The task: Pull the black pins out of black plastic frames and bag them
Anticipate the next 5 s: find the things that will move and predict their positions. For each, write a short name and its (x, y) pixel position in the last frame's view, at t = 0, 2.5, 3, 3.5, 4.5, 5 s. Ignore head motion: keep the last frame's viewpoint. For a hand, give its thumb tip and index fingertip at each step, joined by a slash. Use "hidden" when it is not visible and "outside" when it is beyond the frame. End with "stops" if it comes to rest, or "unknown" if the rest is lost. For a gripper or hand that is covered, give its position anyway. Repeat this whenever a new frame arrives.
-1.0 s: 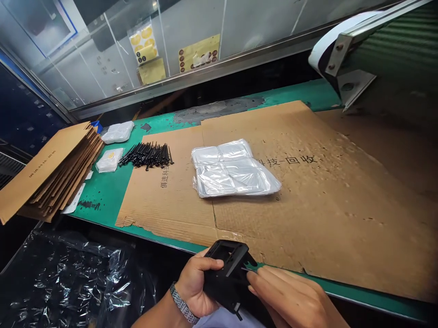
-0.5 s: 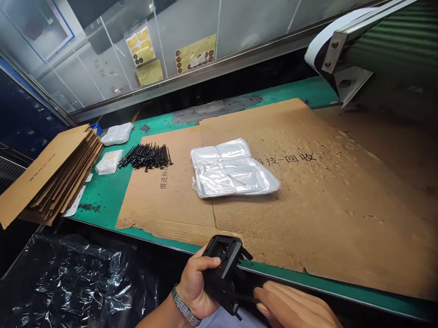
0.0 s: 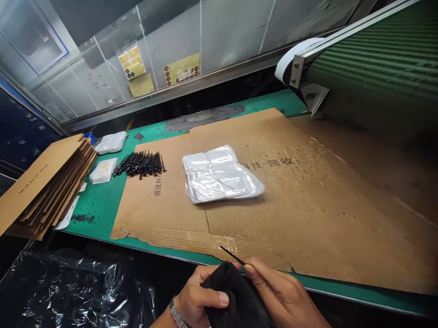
black plastic frame: (234, 297) (225, 287) (217, 279) (217, 281) (208, 256) (230, 237)
long thin black file tool: (241, 261) (239, 274) (242, 272) (244, 271) (319, 231) (319, 231)
left hand: (224, 289)/(235, 270) (223, 261)/(222, 246) (216, 252)/(213, 238) (217, 260)/(209, 238) (211, 250)/(221, 256) unknown
right hand: (248, 267)/(257, 291) (245, 281)/(253, 304) unknown

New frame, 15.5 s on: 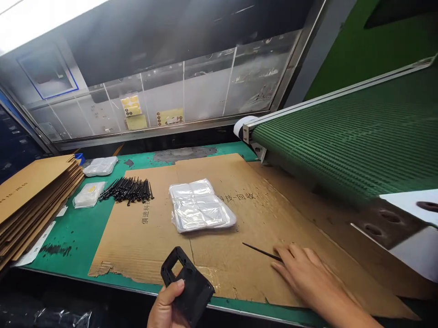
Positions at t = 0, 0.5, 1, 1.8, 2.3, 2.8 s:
long thin black file tool: (277, 258) (248, 274) (216, 293) (221, 302) (219, 293) (217, 285)
black plastic frame: (187, 285) (186, 283) (193, 298) (202, 315) (198, 310) (207, 323)
left hand: (183, 279)/(184, 275) (181, 277)/(183, 273) (191, 295)/(194, 291) (203, 306)/(206, 303) (198, 300)/(199, 294) (206, 323)/(209, 307)

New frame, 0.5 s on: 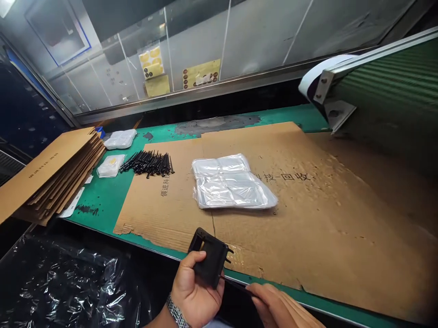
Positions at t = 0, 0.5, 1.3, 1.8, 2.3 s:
long thin black file tool: (296, 265) (247, 275) (254, 286) (252, 277) (250, 268)
black plastic frame: (209, 257) (216, 272) (227, 291) (222, 285) (233, 300)
left hand: (204, 251)/(207, 248) (214, 269)/(219, 266) (229, 284)/(232, 281) (224, 277)/(225, 271) (232, 301)/(236, 285)

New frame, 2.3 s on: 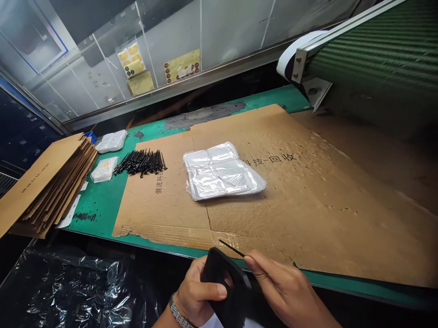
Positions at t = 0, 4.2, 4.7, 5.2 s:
long thin black file tool: (241, 254) (311, 230) stops
black plastic frame: (227, 287) (198, 263) (232, 244) (239, 230)
left hand: (225, 289)/(230, 272) (211, 247)/(216, 262) (239, 282)/(238, 262) (217, 248)/(213, 239)
right hand: (248, 260)/(259, 283) (269, 253)/(265, 238) (236, 228)/(232, 227) (198, 187)/(204, 189)

